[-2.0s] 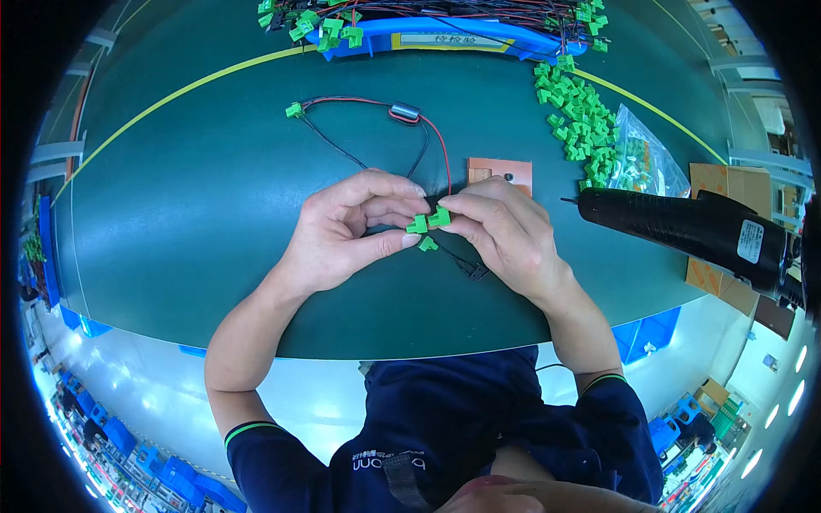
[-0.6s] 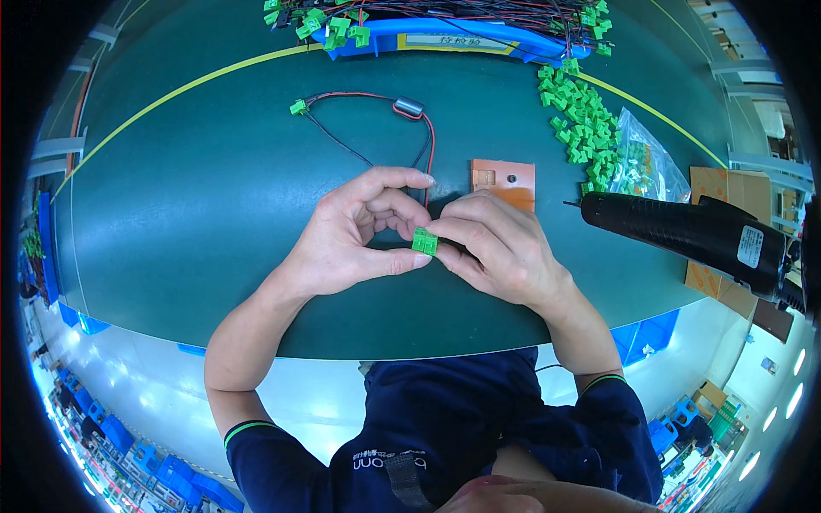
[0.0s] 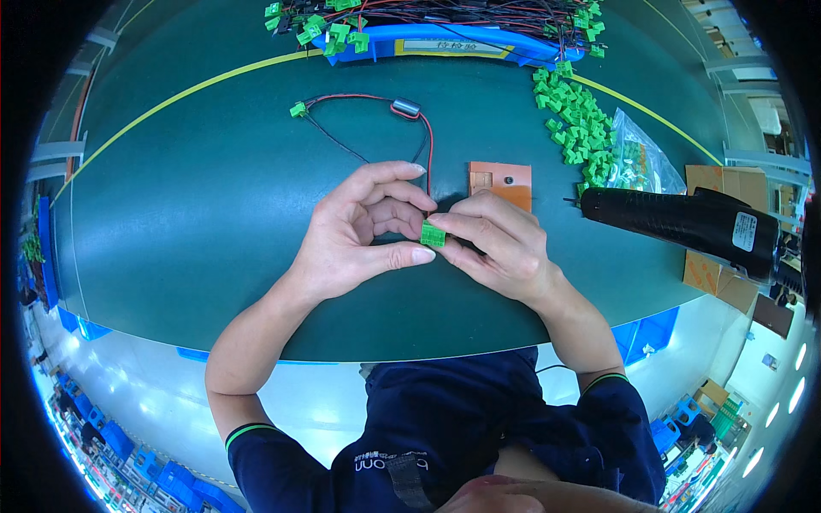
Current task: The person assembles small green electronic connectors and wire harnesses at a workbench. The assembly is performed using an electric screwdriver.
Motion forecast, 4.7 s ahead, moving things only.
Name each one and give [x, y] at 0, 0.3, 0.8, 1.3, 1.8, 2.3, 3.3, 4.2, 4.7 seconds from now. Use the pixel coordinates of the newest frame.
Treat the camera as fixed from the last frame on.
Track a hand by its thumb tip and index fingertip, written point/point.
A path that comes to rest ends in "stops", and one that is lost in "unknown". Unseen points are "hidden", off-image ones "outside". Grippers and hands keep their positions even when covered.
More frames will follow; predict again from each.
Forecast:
red and black wire harness: [405, 110] [403, 106] [404, 108] [407, 108] [406, 103] [404, 104] [391, 137] [383, 136] [374, 146]
small green connector: [434, 236] [431, 235] [434, 236] [436, 235] [436, 230] [435, 233] [421, 247] [452, 187] hidden
left hand: [427, 255]/[420, 168] [416, 247]/[410, 172] [418, 247]/[414, 183] [420, 248]/[416, 184] [421, 244]/[415, 182] [418, 244]/[411, 192] [413, 258]/[427, 236] [405, 245]/[394, 220] [350, 173]/[358, 147]
right hand: [440, 245]/[438, 221] [436, 244]/[435, 218] [438, 244]/[437, 219] [439, 243]/[439, 220] [440, 240]/[441, 216] [439, 240]/[439, 216] [415, 263]/[421, 255] [442, 202]/[450, 182] [430, 156]/[446, 150]

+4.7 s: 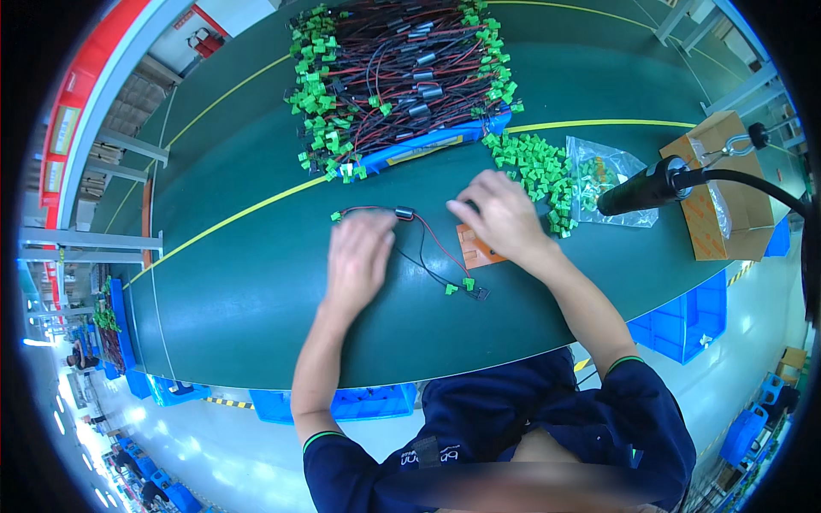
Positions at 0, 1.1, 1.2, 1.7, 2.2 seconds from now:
red and black wire harness: [404, 214] [326, 116] [335, 64] [362, 7] hidden
left hand: [390, 241]/[391, 218] [262, 157]/[258, 142] [270, 113]/[266, 96] [293, 44]/[282, 25] [332, 403]/[331, 400]
right hand: [453, 212]/[466, 203] [417, 99]/[389, 83] [439, 45]/[405, 31] [451, 3]/outside [356, 115]/[347, 109]

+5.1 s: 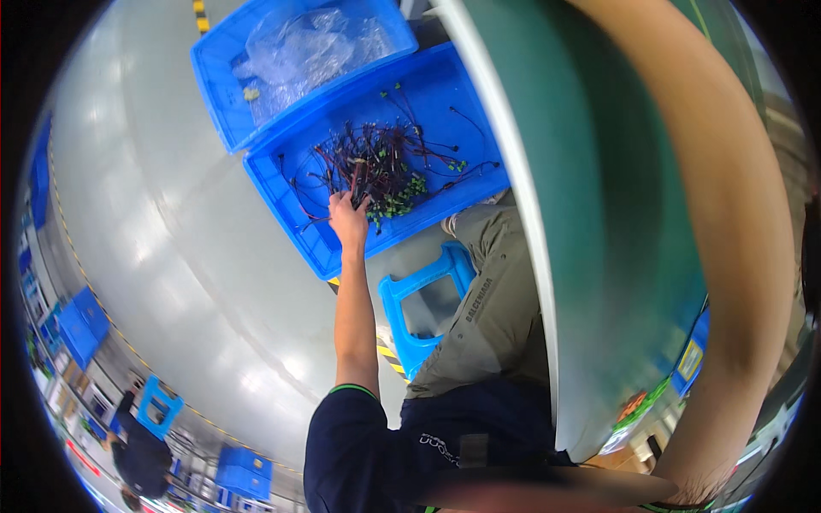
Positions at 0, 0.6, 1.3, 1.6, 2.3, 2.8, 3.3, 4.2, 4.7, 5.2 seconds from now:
red and black wire harness: hidden hidden hidden hidden [143, 455] [604, 352] [602, 392] [610, 385] [637, 379] [622, 374]
red and black wire harness: hidden hidden hidden hidden outside [632, 445] [625, 465] stops
left hand: [367, 200]/[355, 194] [332, 180]/[324, 186] [295, 196]/[291, 188] [317, 170]/[321, 180] [139, 459]/[174, 392] [593, 347]/[617, 340] [610, 386]/[625, 379] [585, 401]/[594, 397] [635, 382]/[639, 374] [618, 388]/[618, 381]

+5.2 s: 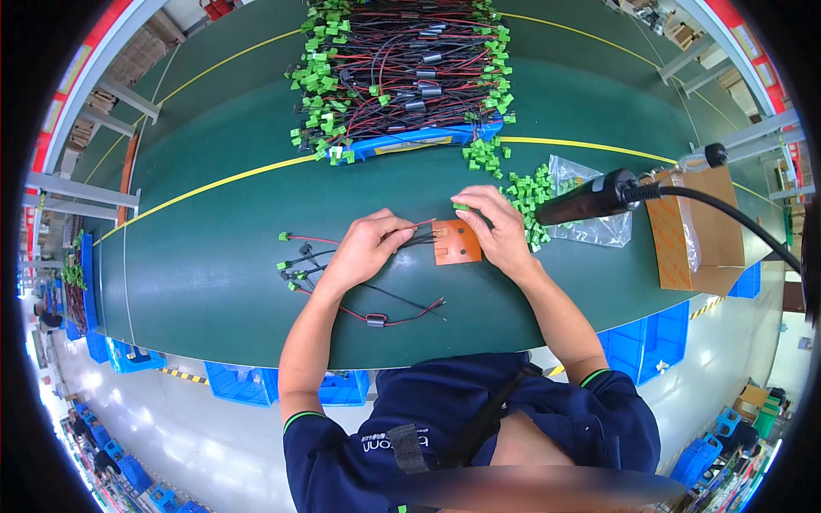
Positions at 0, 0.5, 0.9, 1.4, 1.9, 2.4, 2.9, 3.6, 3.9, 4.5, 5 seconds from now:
red and black wire harness: [366, 241] [371, 251] [369, 251] [368, 251] [368, 252] [368, 254] [369, 253] [371, 255] stops
small green connector: [460, 205] [452, 223] [441, 235] [442, 236] [440, 236] [439, 240] [438, 241] [441, 252] stops
black electric screwdriver: [590, 199] [590, 199] [590, 199] [590, 199] [590, 199] [590, 199] [590, 199] [590, 199] [590, 199] [502, 224] [488, 231]
left hand: [409, 233]/[413, 225] [418, 247]/[420, 240] [418, 247]/[419, 244] [410, 248]/[418, 252] [417, 246]/[417, 250] [420, 254]/[417, 256] [418, 252]/[415, 255] [427, 257]/[421, 255] stops
right hand: [459, 214]/[457, 194] [453, 230]/[446, 216] [443, 242]/[440, 229] [446, 242]/[438, 225] [443, 245]/[439, 229] [443, 247]/[439, 233] [443, 247]/[439, 234] [450, 261]/[445, 248] [453, 279]/[449, 267] [484, 233]/[511, 201] [460, 233]/[486, 219]

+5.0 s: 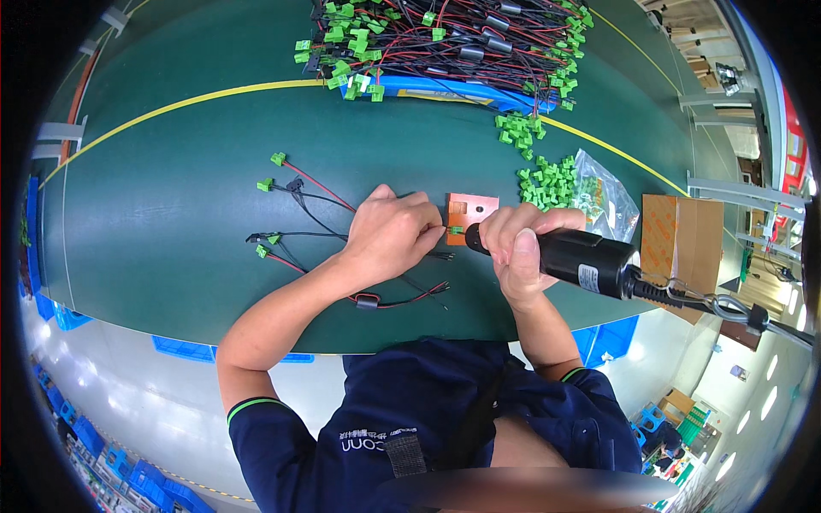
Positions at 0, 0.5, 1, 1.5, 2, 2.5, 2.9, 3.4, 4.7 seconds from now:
red and black wire harness: [372, 221] [373, 219] [371, 221] [364, 220] [341, 162] [336, 168] stops
red and black wire harness: [367, 300] [367, 300] [367, 300] [367, 300] [367, 300] [353, 293] [358, 265] [356, 267] [367, 256]
small green connector: [457, 231] [457, 231] [457, 231] [457, 231] [434, 153] [431, 173] stops
small green connector: hidden hidden hidden hidden hidden hidden [524, 144] [466, 221] hidden
black electric screwdriver: [562, 254] [560, 258] [559, 248] [535, 254] [576, 307] stops
left hand: [435, 230]/[428, 229] [438, 229]/[430, 229] [434, 230]/[427, 227] [430, 234]/[423, 230] [399, 182]/[394, 170] [386, 310]/[387, 301] [382, 281]/[400, 266] [383, 300]/[392, 270] [431, 242]/[431, 234]
right hand: [512, 236]/[539, 225] [502, 237]/[535, 222] [500, 233]/[541, 216] [497, 243]/[527, 224] [522, 139]/[526, 133] [530, 131]/[533, 125] [529, 152]/[528, 130] [462, 233]/[456, 224] [466, 232]/[468, 220]

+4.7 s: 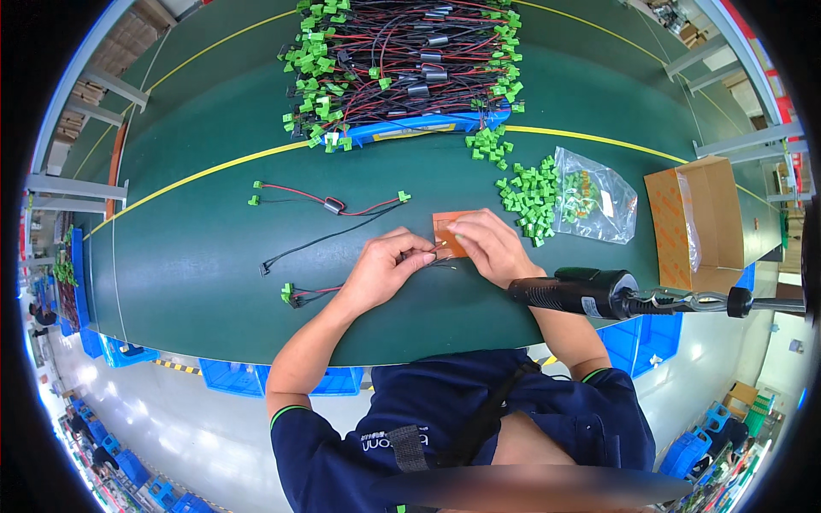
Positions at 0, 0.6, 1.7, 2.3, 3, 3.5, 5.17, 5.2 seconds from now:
red and black wire harness: [372, 276] [368, 272] [368, 273] [367, 273] [366, 272] [369, 276] [388, 240] [387, 241]
small green connector: hidden [450, 235] [445, 243] [446, 244] [445, 244] [444, 252] [469, 227] [469, 227]
left hand: [428, 257]/[429, 251] [428, 254]/[426, 249] [429, 258]/[424, 258] [424, 255]/[423, 257] [425, 255]/[423, 258] [427, 259]/[425, 260] [456, 232]/[447, 229] [455, 232]/[446, 229]
right hand: [455, 243]/[449, 230] [452, 241]/[448, 227] [448, 247]/[446, 236] [447, 247]/[446, 237] [448, 248]/[447, 236] [448, 255]/[446, 243] [599, 190]/[570, 152] [600, 203]/[575, 157]

